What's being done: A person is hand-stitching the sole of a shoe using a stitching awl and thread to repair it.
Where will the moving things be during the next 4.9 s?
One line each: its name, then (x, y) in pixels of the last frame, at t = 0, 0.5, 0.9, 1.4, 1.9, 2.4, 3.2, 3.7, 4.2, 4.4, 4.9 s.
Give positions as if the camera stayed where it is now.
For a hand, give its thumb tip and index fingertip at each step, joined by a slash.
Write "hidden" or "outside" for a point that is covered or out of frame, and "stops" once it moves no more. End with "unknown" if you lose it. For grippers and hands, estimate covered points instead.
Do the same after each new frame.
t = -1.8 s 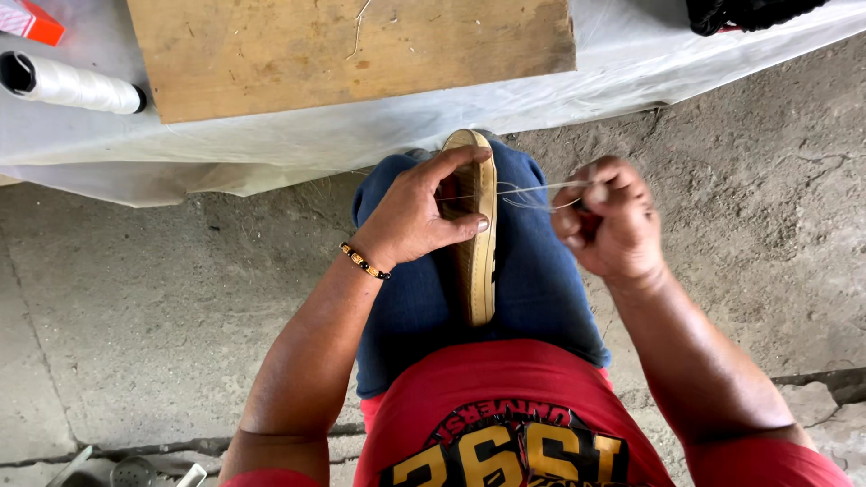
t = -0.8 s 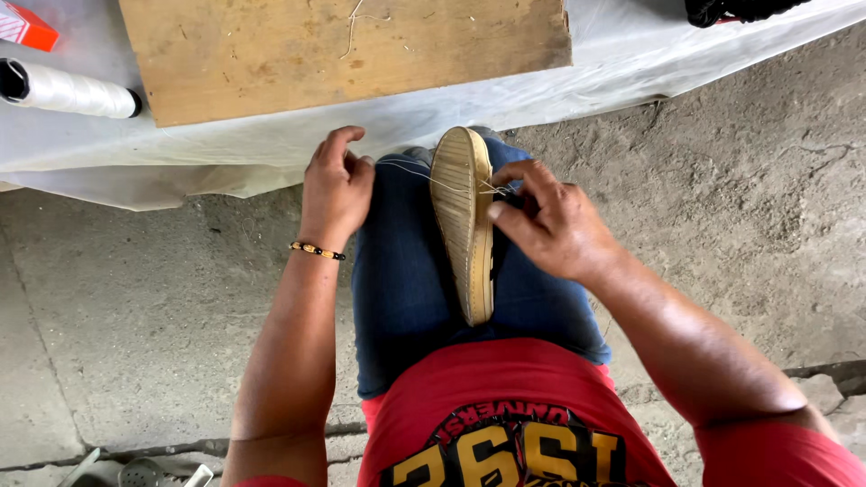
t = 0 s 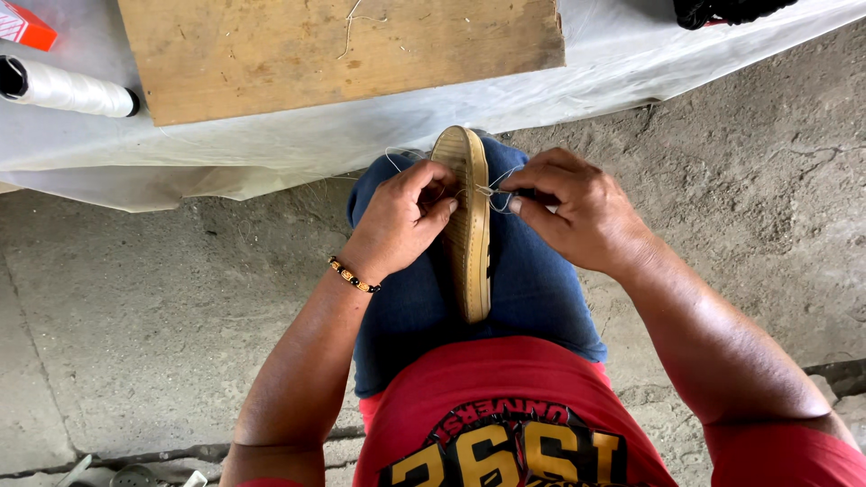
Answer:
stitching awl: (528, 196) (621, 191) (527, 187) (562, 216) (500, 196) (497, 198) (583, 185) (523, 216) (522, 214) (520, 214) (517, 201)
white stitching thread: (498, 192) (527, 156) (427, 192) (517, 194) (494, 173) (417, 181) (510, 165) stops
left hand: (452, 202)/(453, 179) (428, 194)/(425, 177) (387, 175)/(365, 196) (436, 199)/(437, 195) (442, 192)/(416, 196) (401, 178)/(376, 195) (398, 181)/(376, 149) (472, 221)/(457, 116) (477, 214)/(460, 115) (476, 216)/(461, 116) (483, 217)/(464, 122)
right hand: (514, 200)/(507, 185) (625, 170)/(608, 126) (505, 185)/(497, 167) (543, 186)/(533, 209) (461, 202)/(499, 188) (464, 195)/(496, 199) (564, 191)/(557, 168) (501, 218)/(486, 195) (505, 214)/(487, 194) (507, 213)/(487, 195) (506, 199)/(494, 197)

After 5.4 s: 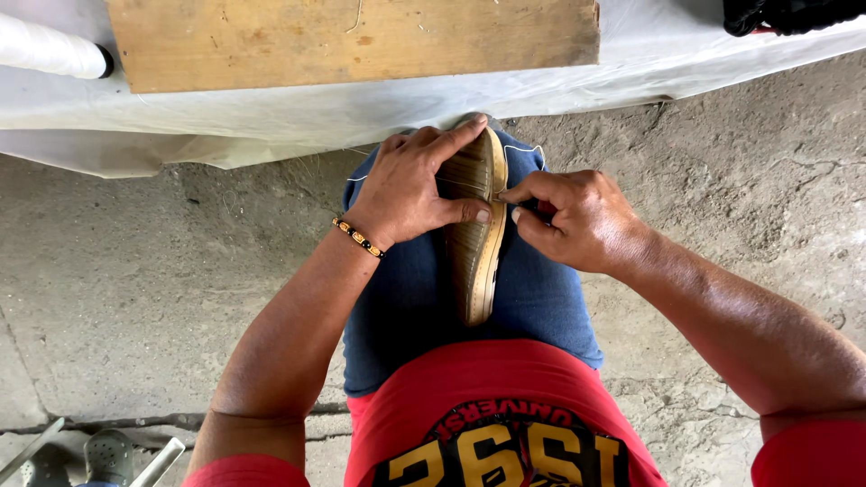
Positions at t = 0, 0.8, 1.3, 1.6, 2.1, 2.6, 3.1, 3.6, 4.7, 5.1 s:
stitching awl: (534, 207) (524, 206) (519, 205) (525, 205) (534, 216) (585, 226) (524, 207) (543, 211) (644, 215) (564, 206)
white stitching thread: (525, 150) (469, 192) (477, 193) (477, 195) (471, 200) (536, 190) (511, 178) (423, 180) (547, 177) (518, 166)
left hand: (496, 217)/(482, 114) (460, 204)/(460, 199) (476, 209)/(486, 181) (473, 213)/(483, 184) (501, 243)/(501, 148) (496, 241)/(501, 151) (464, 190)/(433, 206) (382, 157)/(369, 149) (476, 200)/(479, 187) (478, 200)/(480, 197)
right hand: (519, 210)/(510, 197) (510, 205)/(521, 196) (504, 206)/(518, 199) (502, 206)/(529, 202) (506, 219)/(523, 207) (580, 197)/(577, 202) (474, 221)/(516, 201) (520, 212)/(522, 195) (665, 184)/(627, 162) (534, 198)/(531, 174)

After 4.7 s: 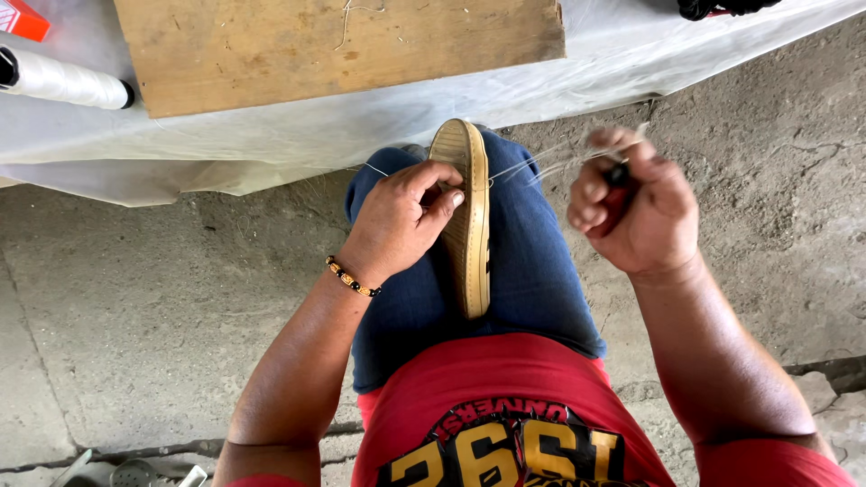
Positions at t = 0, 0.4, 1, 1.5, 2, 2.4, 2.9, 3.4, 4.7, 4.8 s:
stitching awl: (616, 189) (543, 191) (522, 195) (520, 196) (519, 198) (518, 198) (594, 181) (527, 222) (514, 207) (515, 207)
white stitching thread: (525, 165) (497, 157) (499, 160) (501, 162) (499, 162) (499, 162) (515, 187) (504, 184) stops
left hand: (459, 191)/(461, 179) (461, 191)/(462, 187) (442, 200)/(463, 187) (445, 213)/(427, 228) (459, 202)/(440, 190) (463, 202)/(421, 192) (395, 178)/(378, 143) (473, 218)/(451, 114) (483, 217)/(464, 120) (481, 218)/(464, 122)
right hand: (630, 158)/(594, 142) (514, 185)/(509, 164) (492, 196)/(493, 186) (493, 198)/(493, 192) (492, 196)/(491, 193) (491, 199)/(490, 197) (566, 184)/(572, 166) (504, 230)/(495, 195) (505, 203)/(493, 204) (503, 203)/(493, 202)

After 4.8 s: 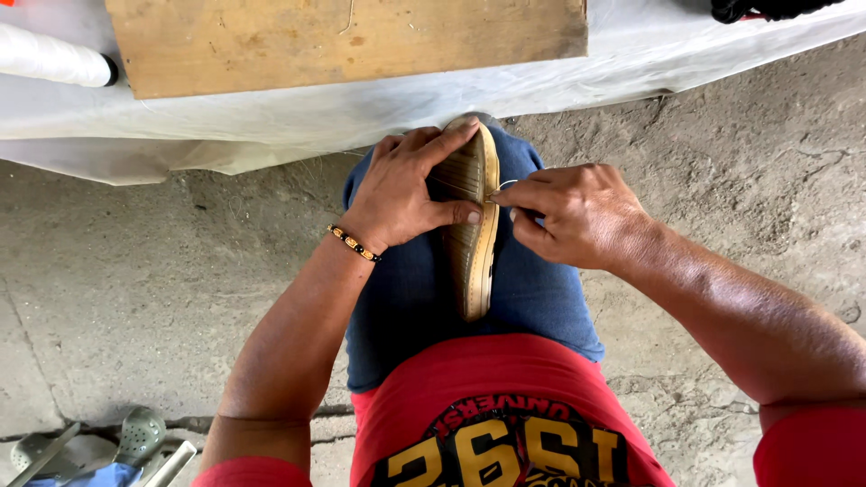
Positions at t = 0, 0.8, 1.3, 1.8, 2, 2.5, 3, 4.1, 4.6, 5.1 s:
stitching awl: (525, 211) (521, 207) (519, 205) (511, 202) (510, 201) (522, 202) (527, 210) (517, 202) (522, 210) (533, 205)
white stitching thread: (507, 183) (507, 183) (461, 192) (468, 195) (471, 197) (482, 198) (466, 200) (505, 186) (412, 169) (498, 198)
left hand: (488, 220)/(475, 116) (490, 222)/(475, 118) (442, 199)/(443, 188) (458, 198)/(463, 181) (465, 208)/(466, 186) (468, 200)/(472, 199) (485, 221)/(482, 148) (461, 190)/(433, 197) (353, 138)/(336, 136) (447, 204)/(454, 177)
right hand: (513, 206)/(502, 204) (505, 210)/(502, 198) (502, 210)/(512, 194) (498, 200)/(514, 203) (496, 202)/(516, 203) (494, 203)/(532, 201) (507, 210)/(511, 197) (470, 225)/(513, 193) (497, 221)/(510, 196) (518, 202)/(511, 188)

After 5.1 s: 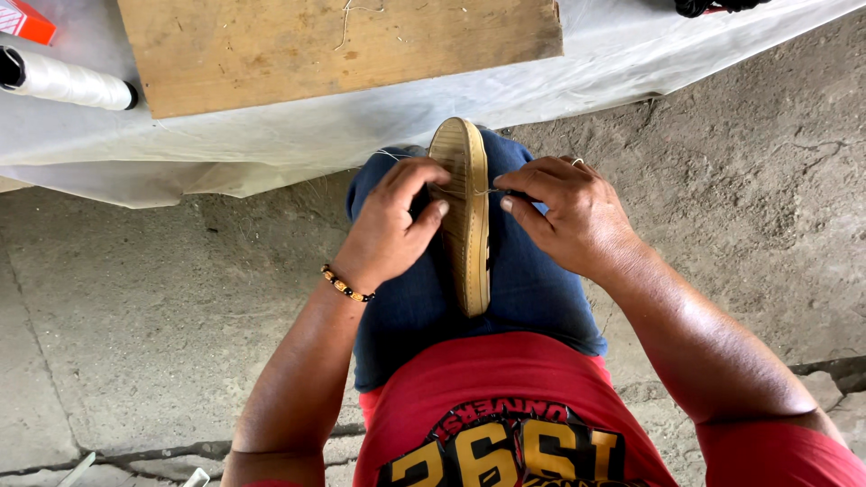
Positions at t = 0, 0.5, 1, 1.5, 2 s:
stitching awl: (521, 195) (556, 213) (627, 200) (527, 198) (527, 201)
white stitching thread: (487, 191) (508, 196) (527, 168) (516, 165) (517, 166)
left hand: (440, 200)/(445, 174) (453, 201)/(456, 182) (451, 208)/(432, 217) (458, 203)/(458, 193) (460, 206)/(424, 191)
right hand: (506, 193)/(499, 180) (537, 211)/(520, 207) (637, 174)/(622, 133) (498, 204)/(494, 192) (499, 204)/(497, 199)

